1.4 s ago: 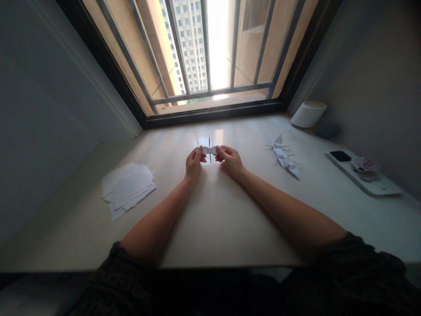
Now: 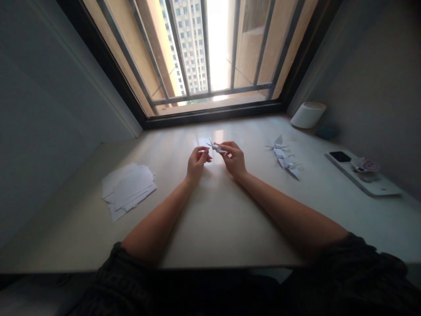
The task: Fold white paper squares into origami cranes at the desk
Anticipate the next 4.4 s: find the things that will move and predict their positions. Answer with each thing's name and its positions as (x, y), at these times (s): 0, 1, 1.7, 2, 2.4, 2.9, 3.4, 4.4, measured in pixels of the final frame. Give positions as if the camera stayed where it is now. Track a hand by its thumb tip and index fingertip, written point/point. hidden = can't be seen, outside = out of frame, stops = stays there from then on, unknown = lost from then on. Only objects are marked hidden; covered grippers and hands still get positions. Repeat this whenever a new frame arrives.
left hand: (208, 150)/(211, 151) (215, 157)/(210, 152) stops
right hand: (219, 150)/(214, 145) (217, 153)/(210, 150) (219, 154)/(213, 154) (218, 153)/(217, 161) (217, 154)/(216, 162) (217, 154)/(215, 157) (217, 150)/(217, 163) (215, 158)/(214, 164)

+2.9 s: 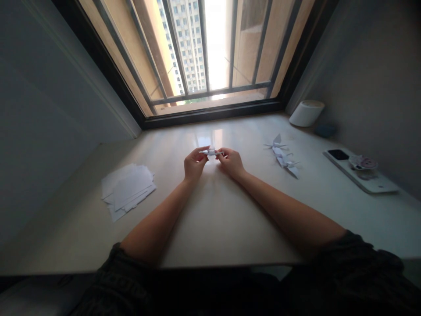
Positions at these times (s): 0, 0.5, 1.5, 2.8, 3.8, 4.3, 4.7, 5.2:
white origami crane: (211, 154) (209, 153) (214, 155) (213, 156) (208, 153) (211, 155) (213, 157) (278, 145)
right hand: (216, 153)/(214, 157) (216, 149)/(216, 163) (213, 158)/(213, 163) (211, 162)/(214, 167) (218, 156)/(218, 155) (222, 153)/(222, 155) (222, 155)/(222, 157) (287, 147)/(287, 147)

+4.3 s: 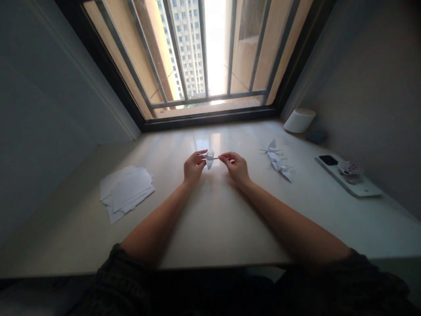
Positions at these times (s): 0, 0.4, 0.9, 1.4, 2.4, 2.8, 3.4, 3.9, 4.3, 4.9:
white origami crane: (210, 159) (211, 160) (272, 150) (284, 169) (276, 161) stops
left hand: (209, 160)/(207, 151) (210, 160)/(209, 153) (214, 161)/(212, 155) (215, 162)/(213, 156) (214, 162)/(213, 157) (214, 161)/(212, 156) (209, 157)/(211, 154) (149, 195)/(142, 182) (146, 192)/(140, 189) (141, 188)/(131, 190)
right hand: (220, 156)/(220, 159) (220, 158)/(220, 160) (281, 153)/(281, 152) (300, 173)/(299, 173) (291, 166)/(291, 165) (255, 151)/(252, 149) (216, 164)/(211, 163) stops

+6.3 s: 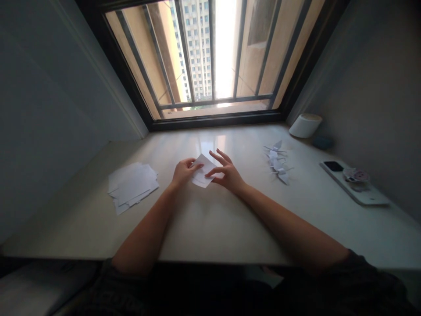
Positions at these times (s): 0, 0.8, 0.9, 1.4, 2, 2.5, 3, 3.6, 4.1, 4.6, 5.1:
white paper square: (203, 170) (209, 164) (209, 164) (210, 166) (210, 168) (209, 173) (216, 163) (210, 161) stops
left hand: (204, 164)/(202, 165) (210, 165)/(208, 155) (210, 165)/(208, 155) (208, 163)/(208, 156) (210, 165)/(208, 159) (209, 166)/(208, 166) (209, 163)/(207, 164) (204, 160)/(203, 163) (203, 159)/(202, 162) (206, 160)/(203, 164) (207, 161)/(207, 161)
right hand: (208, 179)/(207, 176) (214, 164)/(214, 158) (214, 164)/(214, 158) (215, 163)/(215, 158) (216, 164)/(214, 159) (214, 166)/(213, 161) (211, 165)/(212, 164) (213, 162)/(213, 170) stops

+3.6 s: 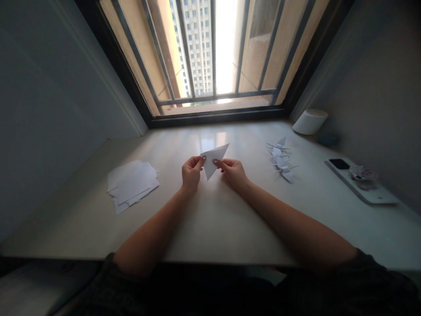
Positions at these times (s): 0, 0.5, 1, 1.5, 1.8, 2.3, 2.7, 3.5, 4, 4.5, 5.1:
white paper square: (212, 159) (211, 160) (213, 163) (214, 162) (215, 159) (215, 159) (216, 160) (213, 158) (212, 168) (209, 173) (196, 164)
left hand: (206, 157)/(205, 160) (205, 157)/(203, 160) (208, 158)/(205, 162) (209, 159)/(209, 159) (217, 167)/(217, 168) (217, 167)/(217, 169) (218, 167)/(218, 169) (217, 167)/(218, 166) (212, 161)/(211, 162) (213, 163)/(210, 170) (196, 150)/(197, 155)
right hand: (215, 160)/(216, 168) (216, 161)/(216, 165) (215, 163)/(215, 167) (216, 162)/(217, 167) (217, 161)/(219, 166) (228, 151)/(227, 158) (234, 148)/(232, 159) (219, 159)/(219, 165) (215, 165)/(219, 172) (211, 168)/(214, 174) (208, 171)/(211, 174)

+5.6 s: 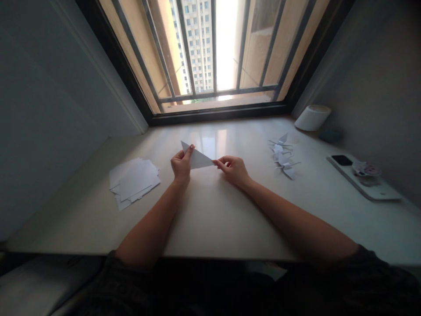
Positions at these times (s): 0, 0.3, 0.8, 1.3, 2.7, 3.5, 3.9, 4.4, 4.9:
white paper square: (196, 158) (182, 154) (199, 162) (207, 156) (209, 153) (208, 150) (211, 151) (210, 156) (211, 157)
left hand: (194, 146)/(194, 150) (178, 142)/(180, 145) (199, 148)/(200, 151) (198, 147)/(203, 149) (198, 150)/(198, 158) (195, 149)/(195, 156) (198, 150)/(200, 158) (209, 157)/(204, 146) (210, 158)/(207, 147)
right hand: (213, 161)/(216, 168) (219, 157)/(219, 163) (209, 172)/(206, 163) (220, 156)/(218, 156) (221, 161)/(218, 151) (217, 158)/(215, 155) (223, 153)/(221, 154) (220, 156)/(219, 151) (219, 158)/(218, 150)

